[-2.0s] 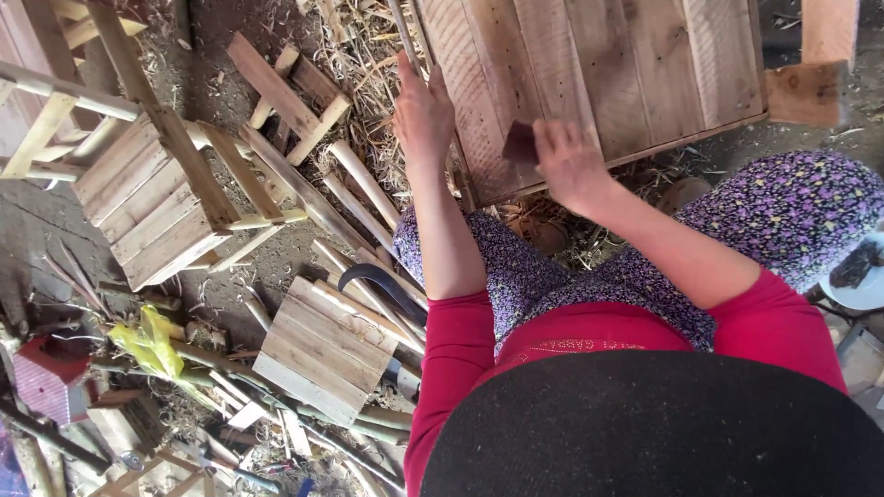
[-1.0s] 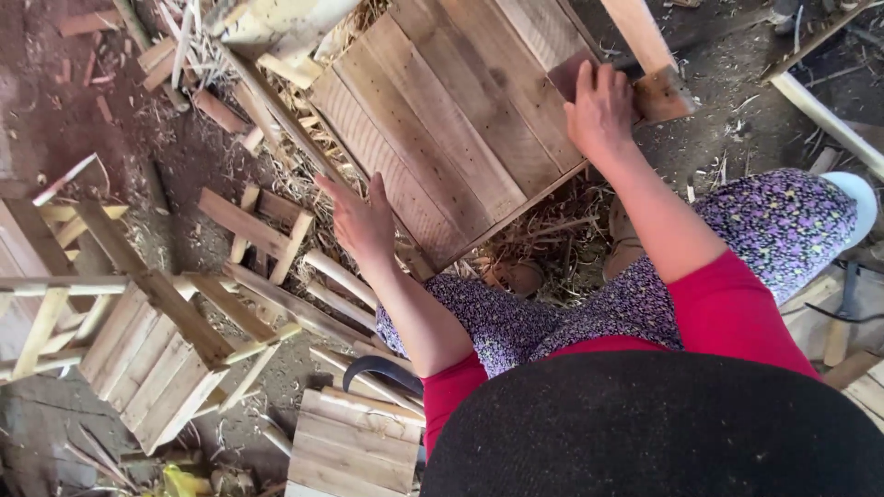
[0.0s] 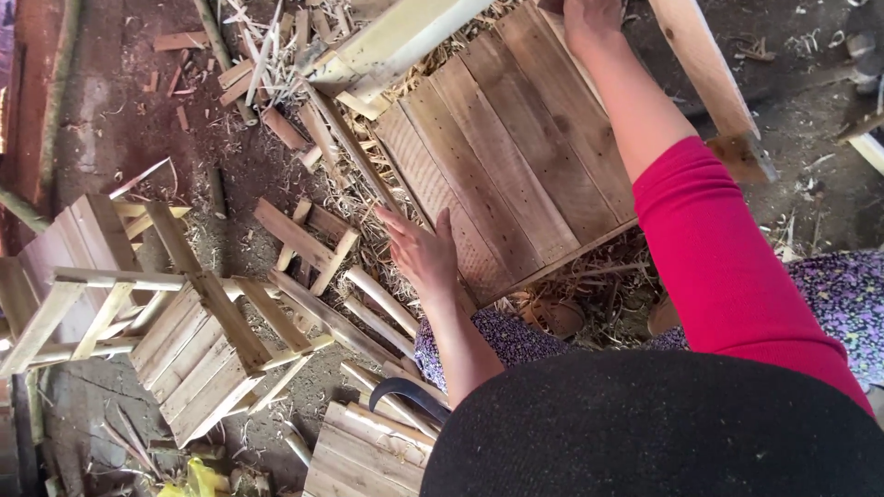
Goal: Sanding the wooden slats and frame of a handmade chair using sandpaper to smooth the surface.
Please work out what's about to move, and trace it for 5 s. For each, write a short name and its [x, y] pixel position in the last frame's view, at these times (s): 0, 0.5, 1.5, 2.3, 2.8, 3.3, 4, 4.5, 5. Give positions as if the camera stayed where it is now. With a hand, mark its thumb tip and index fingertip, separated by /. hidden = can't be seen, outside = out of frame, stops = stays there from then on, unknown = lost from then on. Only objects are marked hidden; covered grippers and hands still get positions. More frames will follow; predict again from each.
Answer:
dark reddish-brown sandpaper: [552, 4] [621, 100] [578, 55] [619, 112] [646, 151] [640, 158] [587, 132] [571, 136] [554, 140]
right hand: outside [635, 122]/[640, 83] [591, 66]/[602, 55] [621, 74]/[631, 61] [657, 176]/[673, 129] [634, 184]/[667, 138] [598, 146]/[602, 118] [552, 66]/[552, 69] unknown

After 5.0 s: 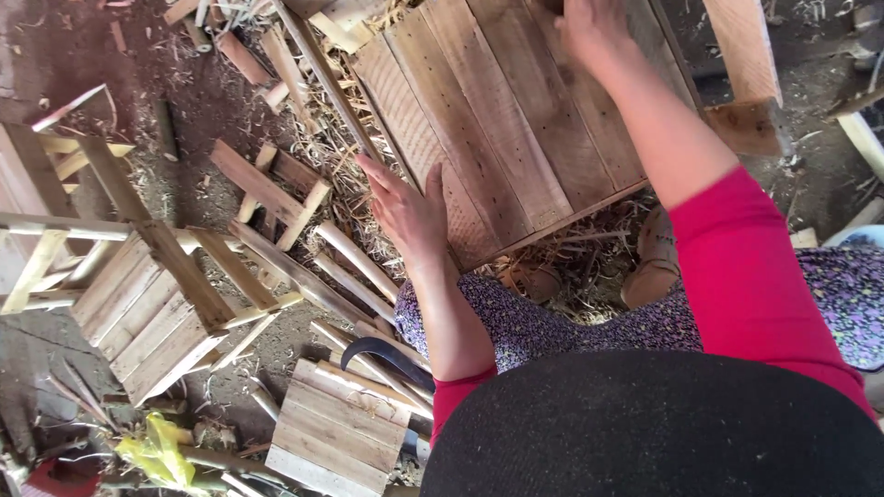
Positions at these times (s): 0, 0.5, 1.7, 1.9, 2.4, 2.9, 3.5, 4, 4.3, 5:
dark reddish-brown sandpaper: [563, 79] [546, 83] [490, 143] [461, 85] [450, 187] [433, 171] [538, 106] [577, 116] [578, 98] [625, 124]
left hand: [439, 161]/[358, 158] [435, 164]/[349, 161] [427, 158]/[346, 153] [427, 159]/[346, 157] [404, 168]/[352, 151] [407, 164]/[357, 151] [423, 150]/[360, 143] [437, 148]/[360, 144] stops

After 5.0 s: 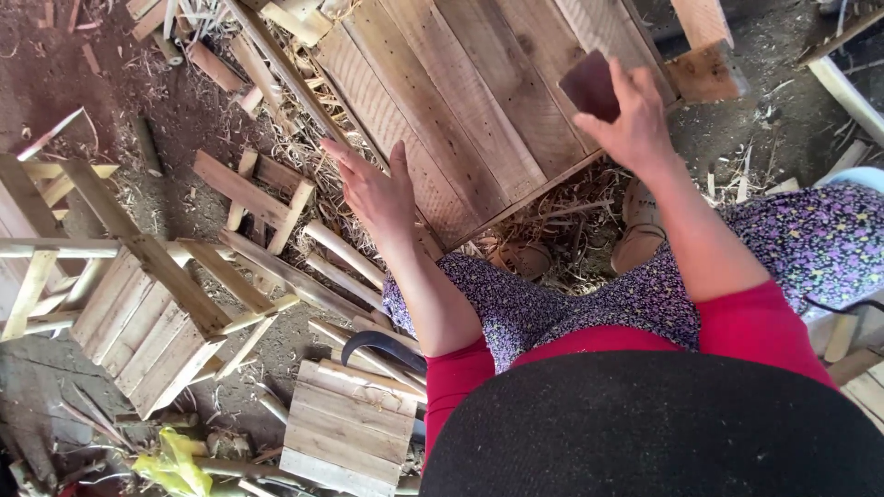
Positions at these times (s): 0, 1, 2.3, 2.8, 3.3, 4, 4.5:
dark reddish-brown sandpaper: [590, 87] [576, 246] [562, 232] [558, 232] [541, 170] [505, 155] [507, 147]
left hand: [400, 140]/[321, 141] [426, 153]/[365, 144] [424, 186]/[378, 178] [434, 195]/[387, 197] [428, 219]/[399, 218] [430, 227]/[396, 226] [438, 230]/[399, 229]
right hand: [578, 111]/[607, 50] [575, 266]/[582, 228] [562, 249]/[569, 229] [557, 252]/[562, 223] [535, 189]/[539, 164] [507, 180]/[508, 154] [508, 173]/[512, 146]

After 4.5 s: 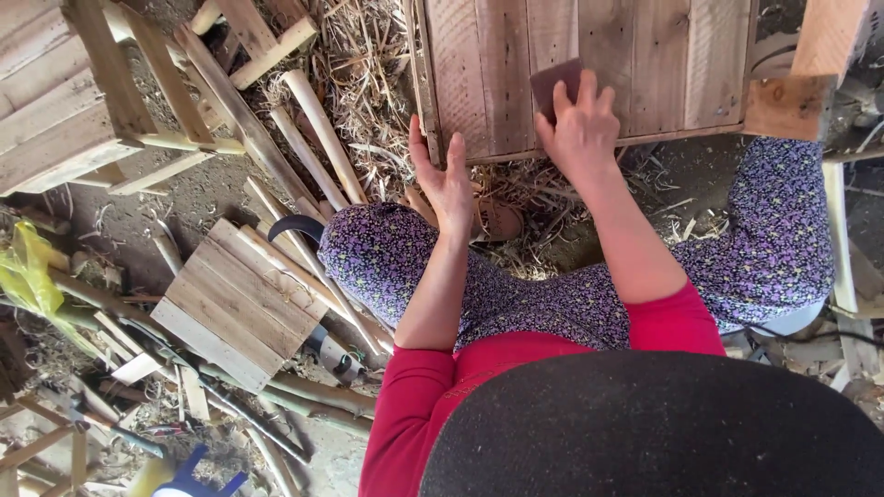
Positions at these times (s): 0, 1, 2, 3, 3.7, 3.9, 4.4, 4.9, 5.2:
dark reddish-brown sandpaper: [557, 87] [559, 105] [564, 120] [567, 120] [552, 82] [549, 106] [548, 112] [623, 167] [598, 182]
left hand: [460, 134]/[415, 112] [457, 146]/[416, 122] [454, 146]/[413, 124] [454, 149]/[412, 128] [451, 146]/[411, 127] [451, 145]/[412, 125] [454, 139]/[410, 121] [572, 190]/[509, 165] [580, 196]/[571, 174]
right hand: [543, 116]/[562, 89] [545, 128]/[562, 100] [552, 141]/[569, 108] [556, 140]/[574, 111] [541, 111]/[561, 83] [538, 130]/[558, 103] [541, 140]/[556, 107] [603, 186]/[646, 143] [594, 206]/[637, 161]

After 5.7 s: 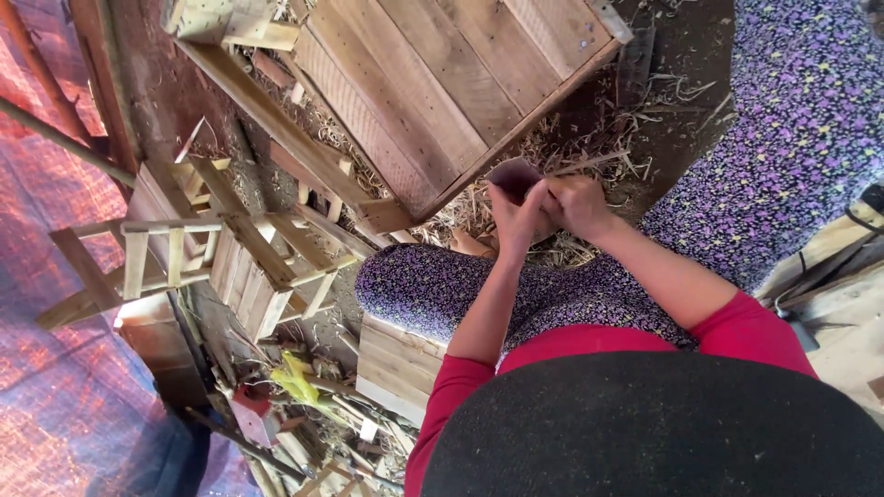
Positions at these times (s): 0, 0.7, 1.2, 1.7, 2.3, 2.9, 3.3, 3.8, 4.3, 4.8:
dark reddish-brown sandpaper: [515, 179] [441, 140] [477, 82] [475, 59] [470, 49] [436, 4] outside outside outside outside
left hand: [545, 180]/[516, 165] [469, 151]/[426, 121] [476, 100]/[462, 72] [477, 53]/[471, 67] [471, 63]/[463, 54] [440, 19]/[436, 15] outside/[435, 7] outside outside outside
right hand: [539, 192]/[559, 207] [555, 43]/outside [571, 3]/outside [582, 17]/outside outside [586, 25]/outside [590, 3]/outside stops

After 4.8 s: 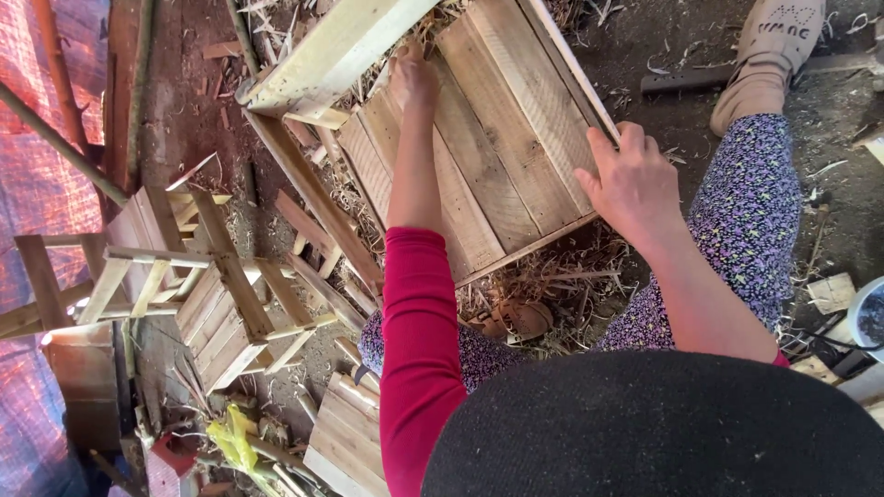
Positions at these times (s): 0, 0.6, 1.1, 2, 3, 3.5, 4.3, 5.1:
dark reddish-brown sandpaper: [410, 48] [444, 65] [465, 69] [480, 73] [509, 46] [503, 40] [507, 56] [508, 63]
left hand: [419, 66]/[422, 54] [441, 71]/[444, 64] [467, 69]/[460, 75] [483, 81]/[484, 64] [507, 44]/[510, 46] [503, 42]/[511, 38] [505, 54]/[509, 45] [502, 63]/[510, 53]

